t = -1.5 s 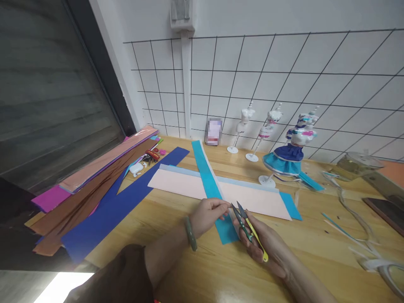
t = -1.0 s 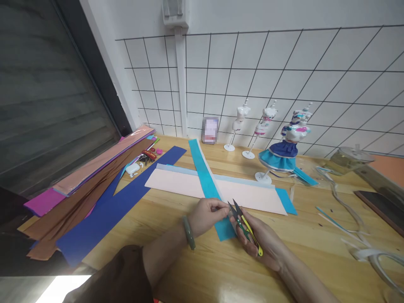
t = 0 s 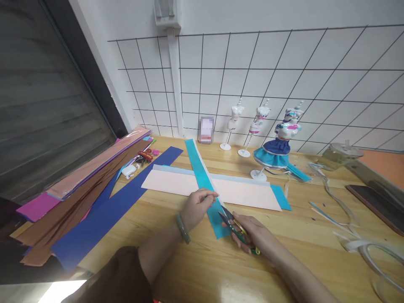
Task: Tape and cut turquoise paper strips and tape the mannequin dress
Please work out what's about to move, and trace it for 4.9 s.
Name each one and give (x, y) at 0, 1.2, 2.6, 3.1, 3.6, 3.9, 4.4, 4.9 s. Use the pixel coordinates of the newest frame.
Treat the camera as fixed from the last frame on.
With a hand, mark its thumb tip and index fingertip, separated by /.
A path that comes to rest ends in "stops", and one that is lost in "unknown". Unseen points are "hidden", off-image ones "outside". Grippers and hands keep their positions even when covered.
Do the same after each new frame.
yellow and black thread snips: (236, 228) (238, 237) (241, 218) (236, 215) (240, 215) (254, 227) stops
left hand: (216, 196)/(221, 198) (225, 216)/(223, 219) (223, 202)/(225, 205) (232, 214)/(236, 216) (234, 220)/(237, 222) (227, 206)/(226, 207) (223, 200)/(222, 201) (222, 200)/(221, 201)
right hand: (232, 212)/(226, 231) (231, 224)/(238, 242) (245, 222)/(242, 223) (240, 217)/(234, 213) (245, 208)/(241, 216) (259, 198)/(256, 205) (292, 181)/(293, 181) (279, 174)/(281, 171)

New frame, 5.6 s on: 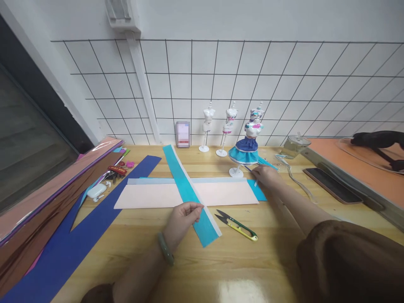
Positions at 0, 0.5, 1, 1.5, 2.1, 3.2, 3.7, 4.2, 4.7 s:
turquoise paper strip with white taped edge: (186, 190) (186, 190) (186, 190) (187, 189) (200, 188) (199, 187) (192, 185) (185, 182) (197, 207)
yellow and black thread snips: (237, 226) (237, 226) (237, 226) (237, 226) (237, 226) (237, 226) (233, 222) (235, 214) (227, 248)
left hand: (204, 207)/(204, 209) (204, 207)/(204, 208) (203, 207)/(203, 208) (203, 206)/(203, 208) (205, 215)/(207, 212) (205, 217)/(207, 206) (198, 211)/(201, 195) (199, 211)/(192, 185) (199, 207)/(197, 195)
right hand: (252, 173)/(252, 170) (255, 171)/(256, 170) (255, 170)/(260, 170) (261, 164)/(262, 162) (259, 167)/(260, 166) unknown

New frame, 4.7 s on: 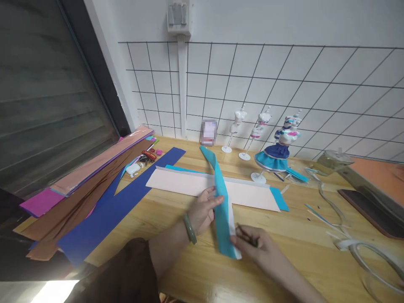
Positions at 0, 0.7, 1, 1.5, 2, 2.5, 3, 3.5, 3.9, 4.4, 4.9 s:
turquoise paper strip with white taped edge: (222, 198) (216, 216) (210, 216) (218, 220) (218, 184) (218, 179) (214, 177) (211, 178) (212, 178) (211, 175) (210, 175)
yellow and black thread snips: (247, 239) (261, 265) (256, 263) (273, 269) (253, 211) (258, 206) (253, 207) (256, 206) (256, 206) (249, 205) (246, 215)
left hand: (224, 198)/(221, 188) (199, 176)/(201, 172) (181, 164)/(184, 158) (197, 166)/(198, 165) (210, 164)/(214, 173) (236, 194)/(236, 193) (237, 196)/(232, 193) (237, 195)/(232, 192) (240, 201)/(235, 197) (236, 194)/(231, 188) (237, 194)/(230, 187)
right hand: (230, 238)/(241, 250) (243, 264)/(251, 281) (243, 272)/(252, 286) (258, 281)/(262, 287) (239, 216)/(245, 223) (245, 207)/(240, 220) (239, 209)/(243, 225) (243, 206)/(241, 212) (240, 208)/(245, 218) (245, 204)/(234, 207) (245, 207)/(238, 220)

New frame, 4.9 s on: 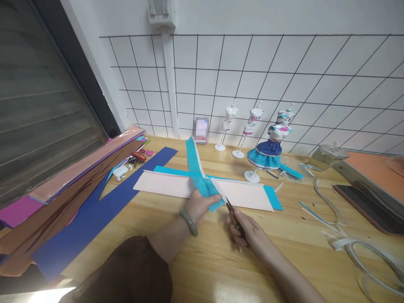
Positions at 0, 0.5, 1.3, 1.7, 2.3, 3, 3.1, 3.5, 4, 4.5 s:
yellow and black thread snips: (235, 219) (235, 217) (245, 206) (246, 208) (238, 217) (235, 219) (235, 219) (234, 218) stops
left hand: (225, 196)/(219, 187) (225, 196)/(220, 191) (228, 202)/(223, 197) (229, 203)/(225, 200) (226, 197)/(221, 193) (228, 202)/(223, 197) stops
right hand: (235, 209)/(228, 223) (235, 209)/(230, 224) (232, 208)/(233, 214) (232, 209)/(229, 212) (238, 206)/(230, 220) (235, 209)/(230, 226) stops

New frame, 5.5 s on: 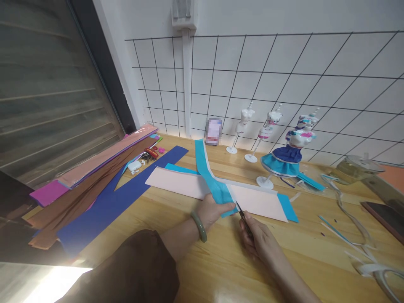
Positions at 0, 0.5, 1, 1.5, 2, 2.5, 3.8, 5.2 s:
yellow and black thread snips: (244, 221) (244, 221) (245, 222) (253, 208) (255, 215) (246, 226) (247, 226) (245, 220)
right hand: (244, 213)/(243, 231) (245, 213)/(242, 232) (247, 214)/(240, 231) (252, 209)/(242, 215) (243, 216)/(242, 224) (248, 215)/(239, 230) (249, 213)/(241, 233) (244, 212)/(246, 234)

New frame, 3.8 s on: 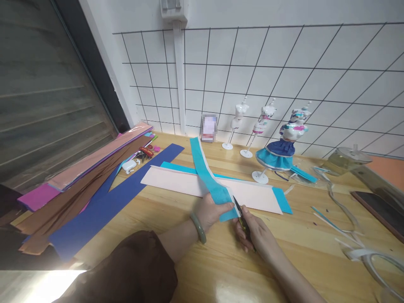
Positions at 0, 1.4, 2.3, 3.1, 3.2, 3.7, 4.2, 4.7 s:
turquoise paper strip with white taped edge: (208, 179) (208, 180) (210, 181) (212, 184) stops
yellow and black thread snips: (242, 220) (241, 214) (238, 212) (241, 215) (241, 215) (241, 213) stops
left hand: (237, 204)/(233, 200) (237, 206)/(234, 196) (232, 197)/(227, 193) (237, 207)/(233, 195) (237, 207)/(233, 195) (238, 207)/(233, 193) (238, 207)/(233, 191) (235, 201)/(230, 194)
right hand: (244, 207)/(237, 227) (240, 206)/(242, 227) (238, 208)/(241, 227) (242, 207)/(248, 234) (243, 207)/(248, 234) (242, 206)/(247, 231) stops

